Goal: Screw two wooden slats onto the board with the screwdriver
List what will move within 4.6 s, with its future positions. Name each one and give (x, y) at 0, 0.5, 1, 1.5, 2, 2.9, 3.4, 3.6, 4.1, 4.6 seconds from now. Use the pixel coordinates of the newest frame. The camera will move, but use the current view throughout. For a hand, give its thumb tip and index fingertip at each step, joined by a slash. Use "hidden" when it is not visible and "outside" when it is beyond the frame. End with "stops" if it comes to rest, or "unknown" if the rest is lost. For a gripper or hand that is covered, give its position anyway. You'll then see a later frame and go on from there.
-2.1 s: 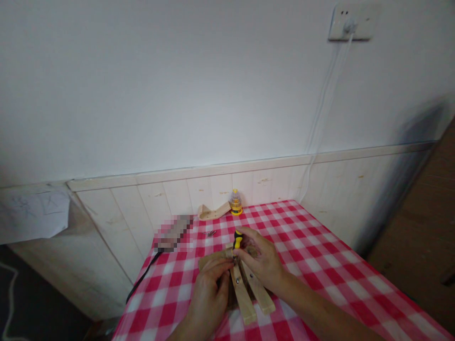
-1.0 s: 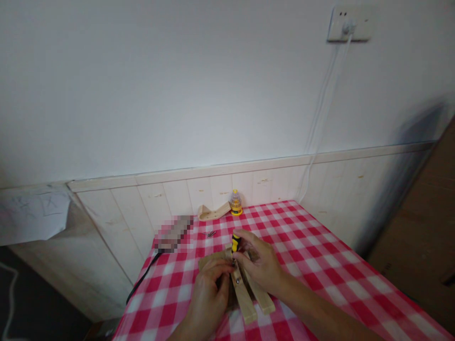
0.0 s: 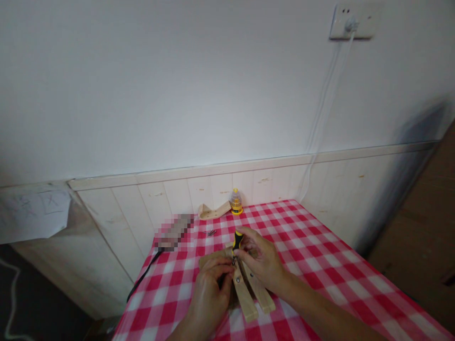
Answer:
yellow and black screwdriver: (237, 243) (235, 245) (236, 245) (236, 244) (236, 244) (236, 243) (240, 251) (241, 251) (237, 259) (238, 258)
left hand: (230, 270)/(238, 269) (228, 271)/(238, 265) (227, 271)/(238, 264) (228, 271)/(238, 264) (228, 271)/(238, 268) (229, 270)/(238, 269) (230, 273)/(240, 272) (230, 273)/(240, 272) (230, 276)/(239, 281) (233, 275)/(239, 281)
right hand: (236, 249)/(234, 229) (241, 251)/(234, 230) (239, 250)/(234, 229) (240, 251)/(234, 231) (240, 249)/(235, 229) (240, 249)/(235, 228) (243, 257)/(241, 234) (245, 258)/(242, 234) (242, 261)/(235, 241) (238, 261)/(235, 244)

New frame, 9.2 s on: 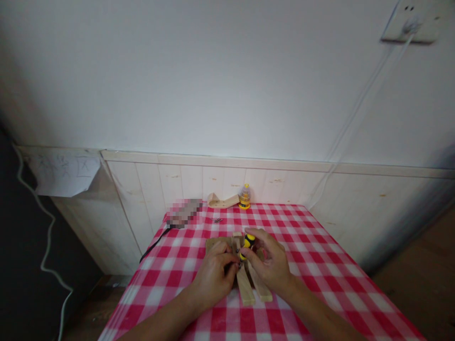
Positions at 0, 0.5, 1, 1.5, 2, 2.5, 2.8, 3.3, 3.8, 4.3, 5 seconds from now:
yellow and black screwdriver: (247, 246) (246, 247) (247, 245) (247, 246) (246, 247) (247, 247) (246, 247) (247, 246) (248, 245) (249, 235) (249, 235)
left hand: (236, 263)/(241, 268) (236, 262)/(241, 268) (236, 263)/(240, 269) (235, 262)/(241, 269) (235, 263)/(240, 268) (235, 263)/(240, 270) (235, 263)/(239, 271) (235, 262)/(240, 269) (235, 262)/(241, 269) (234, 258)/(241, 259) (229, 253)/(240, 251)
right hand: (245, 245)/(245, 230) (248, 248)/(245, 231) (248, 247)/(248, 229) (247, 246)/(249, 232) (244, 246)/(245, 231) (250, 247)/(245, 230) (250, 246)/(246, 230) (249, 247)/(246, 231) (249, 246)/(249, 229) (251, 236)/(253, 221) (251, 236)/(251, 220)

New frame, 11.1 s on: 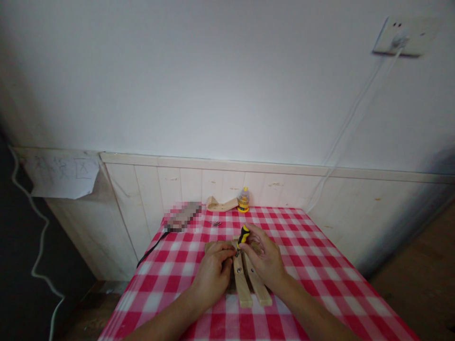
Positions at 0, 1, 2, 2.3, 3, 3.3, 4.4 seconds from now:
yellow and black screwdriver: (243, 238) (243, 237) (247, 247) (246, 248) (264, 226) (264, 219) (267, 222)
brown board with two wooden slats: (238, 268) (238, 268) (238, 268) (238, 268) (238, 268) (238, 268) (239, 241)
left hand: (229, 258)/(241, 255) (228, 258)/(240, 254) (234, 264)/(239, 268) (236, 266)/(242, 272) (238, 263)/(245, 266) (239, 256)/(245, 260) (217, 237)/(220, 224)
right hand: (243, 242)/(244, 224) (245, 243)/(246, 225) (248, 252)/(250, 233) (248, 253)/(249, 233) (263, 228)/(269, 211) (265, 222)/(265, 202) (268, 219)/(267, 211)

